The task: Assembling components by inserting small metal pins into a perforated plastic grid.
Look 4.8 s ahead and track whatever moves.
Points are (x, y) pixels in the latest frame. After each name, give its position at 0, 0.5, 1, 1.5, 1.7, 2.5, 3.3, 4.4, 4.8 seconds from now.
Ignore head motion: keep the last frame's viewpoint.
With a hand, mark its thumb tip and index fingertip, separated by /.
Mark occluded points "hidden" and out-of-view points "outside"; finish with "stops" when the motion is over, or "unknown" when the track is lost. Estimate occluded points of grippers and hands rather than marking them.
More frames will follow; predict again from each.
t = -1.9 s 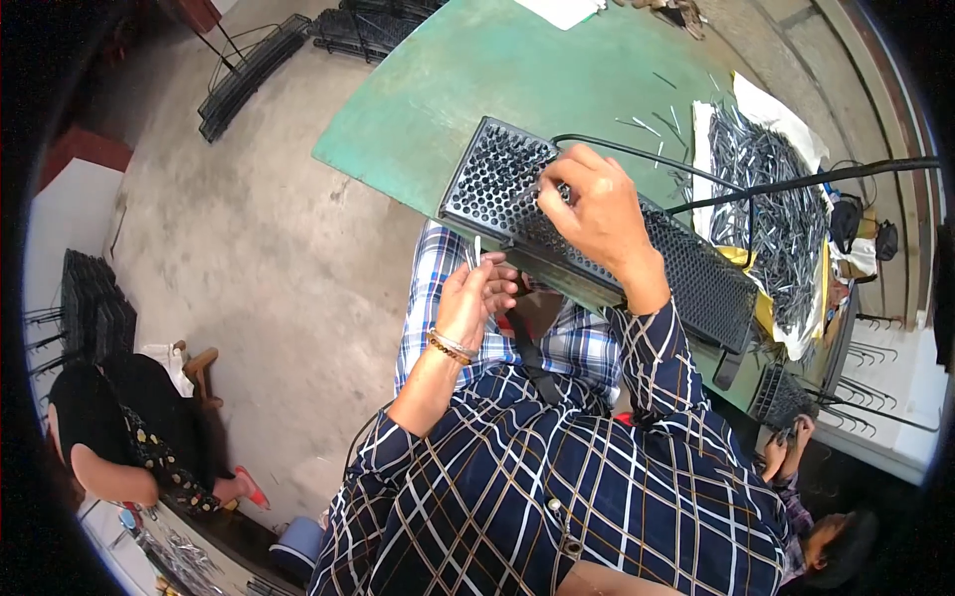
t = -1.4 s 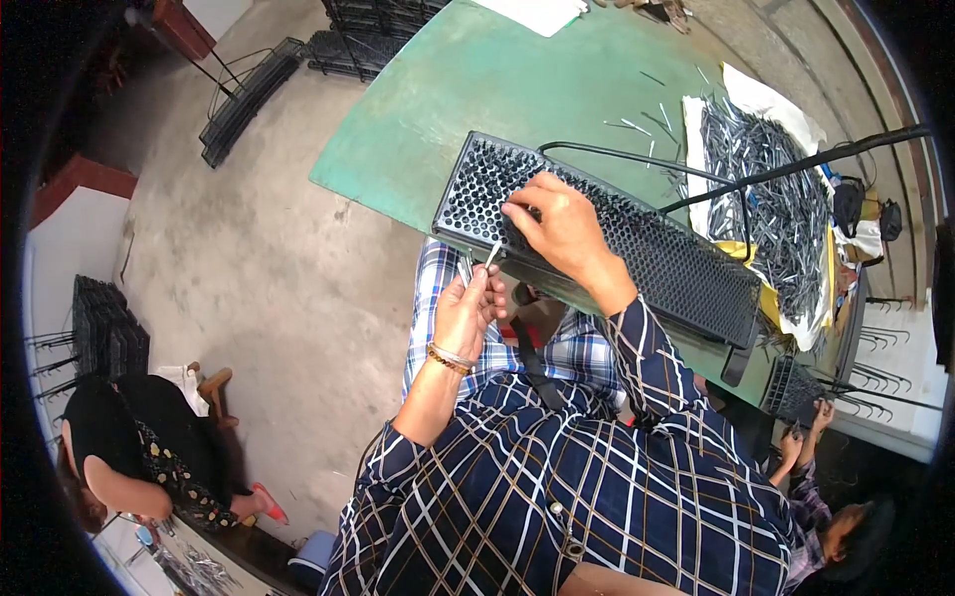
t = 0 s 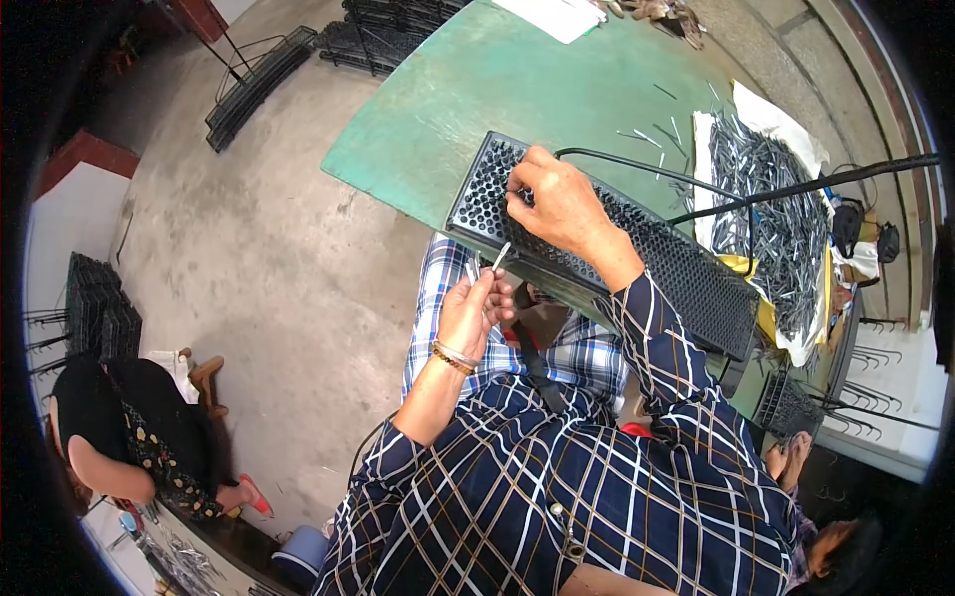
left hand: (487, 271)/(500, 275) (487, 270)/(501, 275) (494, 271)/(512, 269) (493, 274)/(514, 273) (492, 271)/(512, 271) (493, 277)/(510, 272) (489, 267)/(510, 264) (490, 277)/(507, 271) (508, 284)/(514, 270)
right hand: (518, 196)/(522, 188) (514, 203)/(518, 193) (518, 190)/(516, 178) (495, 211)/(494, 196) (500, 211)/(497, 195) (515, 188)/(515, 181) (494, 244)/(489, 240) (482, 252)/(484, 243) (527, 192)/(527, 184)

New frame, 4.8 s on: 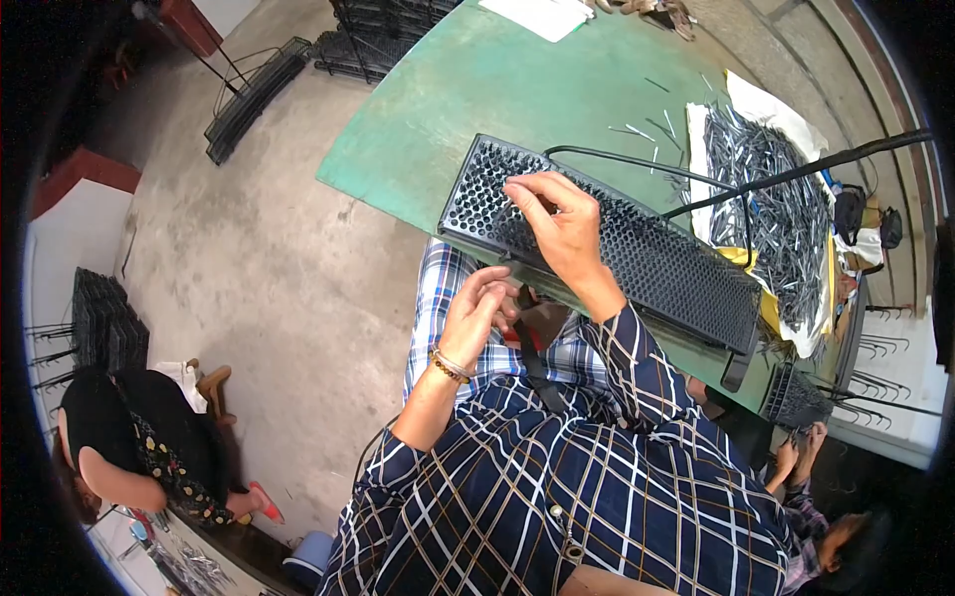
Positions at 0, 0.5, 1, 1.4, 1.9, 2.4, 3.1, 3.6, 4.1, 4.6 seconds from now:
left hand: (501, 286)/(507, 272) (494, 286)/(499, 274) (479, 283)/(480, 270) (427, 225)/(420, 205) (438, 206)/(440, 196) (708, 228)/(719, 212) (744, 268)/(736, 244) (740, 282)/(744, 230) (735, 273)/(738, 238) (743, 249)/(739, 230)
right hand: (513, 194)/(513, 187) (484, 218)/(486, 207) (476, 228)/(482, 219) (481, 219)/(494, 214) (523, 332)/(521, 326) (568, 347)/(568, 341) (567, 352)/(565, 346) (563, 360)/(566, 345) (573, 355)/(574, 348) (573, 355)/(574, 347)

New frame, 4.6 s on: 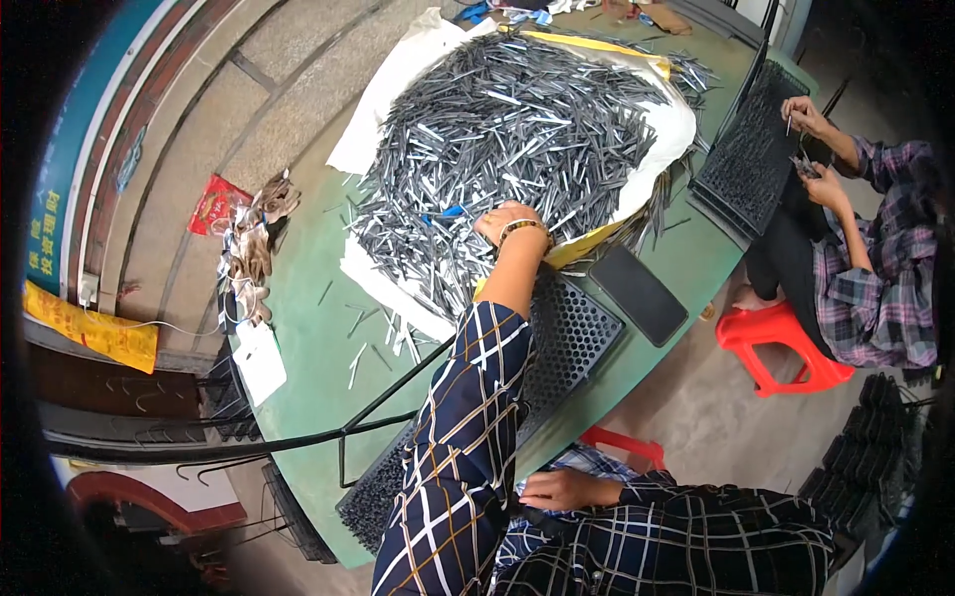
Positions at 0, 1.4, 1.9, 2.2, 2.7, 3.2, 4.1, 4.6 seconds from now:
handful of metal pins: hidden hidden hidden hidden (497, 213) (452, 216) (437, 206) (476, 232)
left hand: (521, 219)/(499, 212) (520, 227)/(485, 206) (517, 217)/(502, 213) (512, 210)/(496, 210) (512, 215)/(499, 207) (450, 200)/(443, 208) (408, 177)/(414, 185) (490, 209)/(480, 207)
right hand: (529, 505)/(525, 498) (529, 503)/(528, 496) (532, 502)/(529, 495) (532, 502)/(529, 495) (532, 500)/(530, 494) (531, 500)/(526, 494) (552, 443)/(546, 440) (523, 207)/(489, 206)

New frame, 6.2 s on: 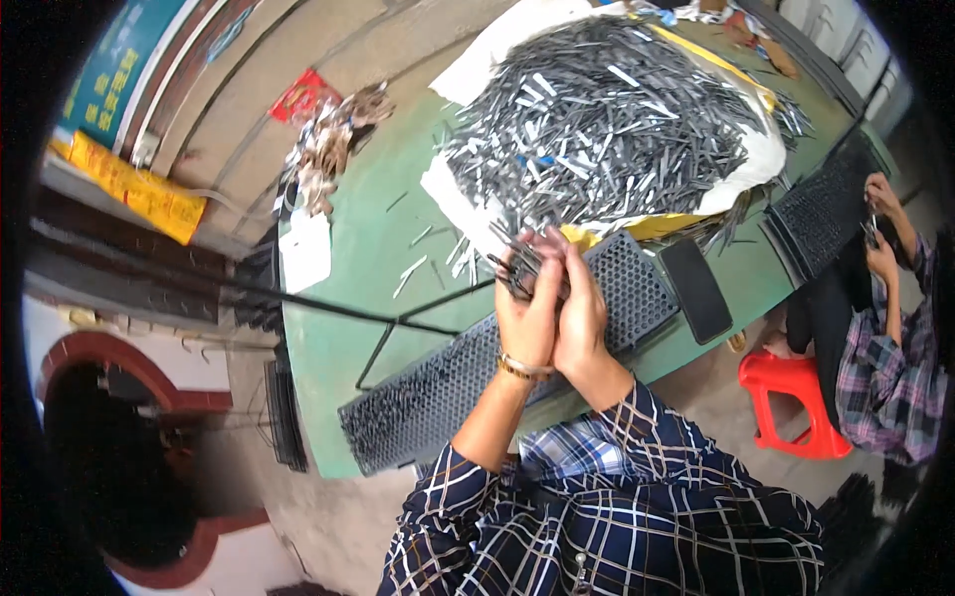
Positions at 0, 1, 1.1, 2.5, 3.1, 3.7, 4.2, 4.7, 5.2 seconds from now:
handful of metal pins: (521, 265) (443, 479) (442, 480) (424, 465) (424, 469) (424, 469) (426, 469) stops
left hand: (552, 265)/(528, 238) (453, 481)/(458, 462) (452, 483)/(457, 463) (434, 471)/(433, 463) (433, 475)/(430, 463) stops
right hand: (571, 249)/(543, 233) (432, 449)/(431, 434) (430, 452)/(430, 437) (365, 428)/(360, 420) (372, 433)/(367, 426) (376, 447)/(372, 441) (355, 435)/(357, 429) (359, 438)/(355, 433) (365, 437)/(365, 431)

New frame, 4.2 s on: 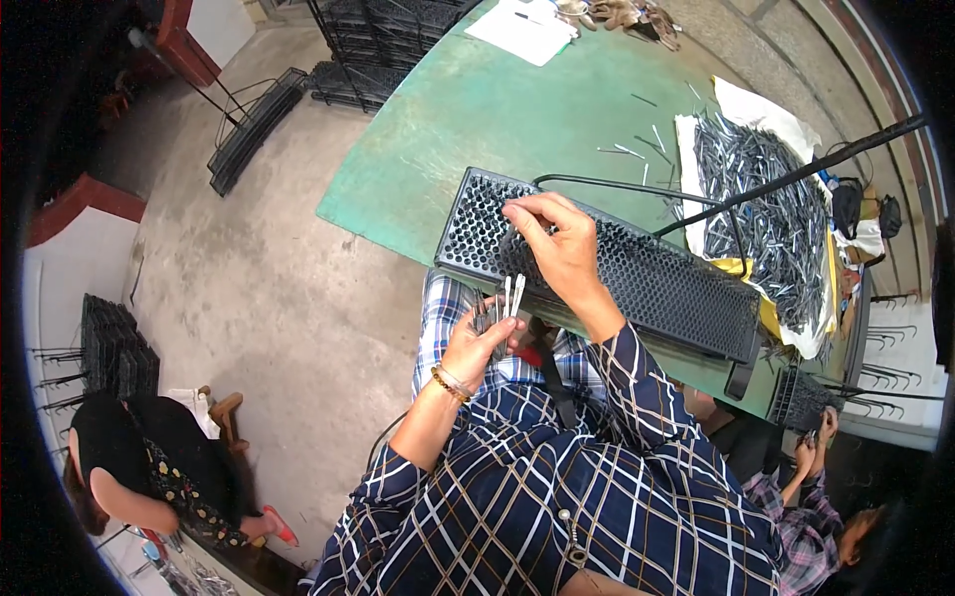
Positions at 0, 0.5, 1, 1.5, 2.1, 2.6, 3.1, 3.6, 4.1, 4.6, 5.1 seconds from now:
handful of metal pins: (500, 310) (494, 310) (479, 314) (485, 311) (487, 309) (487, 308) (487, 308) (484, 308) (486, 311) (490, 312) (492, 316)
left hand: (512, 321)/(511, 305) (506, 321)/(504, 310) (494, 319)/(491, 302) stops
right hand: (511, 216)/(511, 211) (500, 221)/(500, 212) (513, 228)/(513, 221) (501, 276)/(500, 265) (522, 267)/(524, 251) (496, 234)/(495, 223) (500, 242)/(495, 228) (498, 238)/(500, 229) (509, 246)/(510, 232) (528, 241)/(527, 233) (501, 249)/(502, 236)

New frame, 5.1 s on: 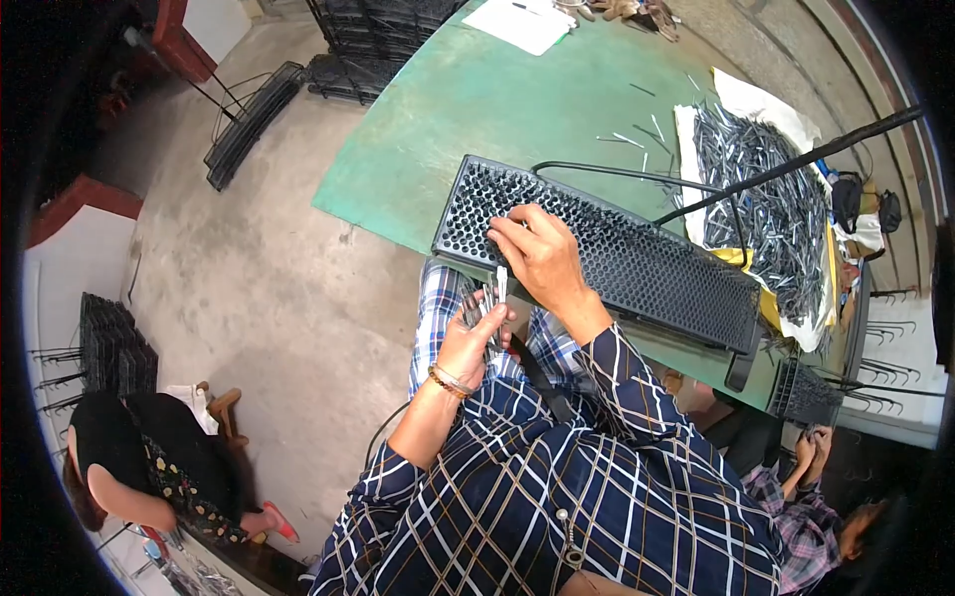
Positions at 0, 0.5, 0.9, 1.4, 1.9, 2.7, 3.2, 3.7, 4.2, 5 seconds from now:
handful of metal pins: (489, 305) (490, 308) (489, 308) (480, 305) (482, 305) (491, 313) (492, 313) (494, 314) (497, 313) (507, 317)
left hand: (502, 309)/(495, 294) (503, 309)/(497, 292) (507, 306)/(509, 294) (499, 301)/(500, 290) (497, 296)/(495, 288) (507, 310)/(507, 301) (513, 315)/(514, 305) (514, 316)/(515, 306) (518, 312)/(520, 300) (531, 324)/(533, 322)
right hand: (498, 237)/(499, 224) (498, 274)/(498, 265) (525, 224)/(523, 214) (525, 220)/(522, 212) (515, 262)/(510, 256) (521, 224)/(521, 216) (513, 235)/(515, 226) (504, 249)/(503, 236) (537, 233)/(532, 232) (506, 284)/(503, 275)

